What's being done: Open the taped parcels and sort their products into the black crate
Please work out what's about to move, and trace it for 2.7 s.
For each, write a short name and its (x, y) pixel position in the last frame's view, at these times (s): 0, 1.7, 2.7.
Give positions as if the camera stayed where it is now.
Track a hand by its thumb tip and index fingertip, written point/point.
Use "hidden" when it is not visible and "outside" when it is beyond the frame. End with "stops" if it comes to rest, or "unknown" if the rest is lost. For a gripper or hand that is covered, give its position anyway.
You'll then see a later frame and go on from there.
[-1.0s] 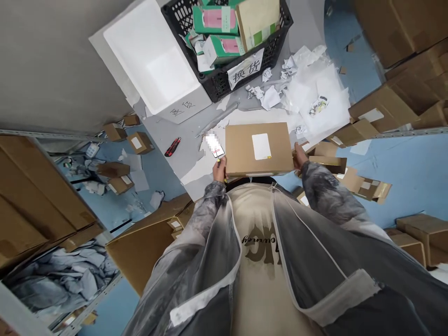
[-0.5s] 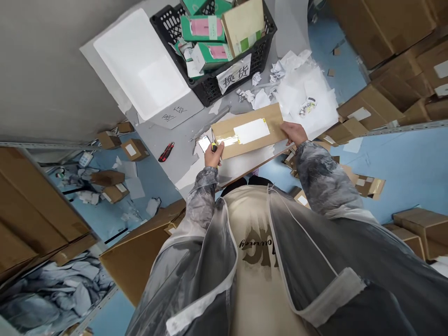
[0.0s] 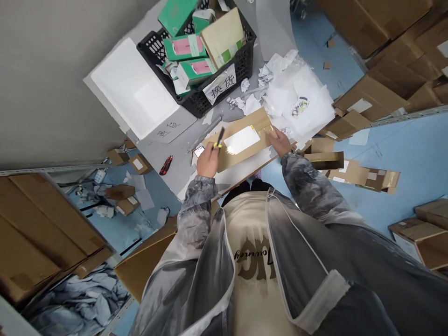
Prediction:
taped cardboard parcel with white labels: (239, 140) (233, 131) hidden
yellow and black utility knife: (219, 140) (253, 118) (216, 150)
left hand: (220, 146)/(216, 150) (249, 126)/(246, 121) (217, 156)/(212, 152)
right hand: (265, 131)/(268, 126) (266, 116)/(258, 115) unknown

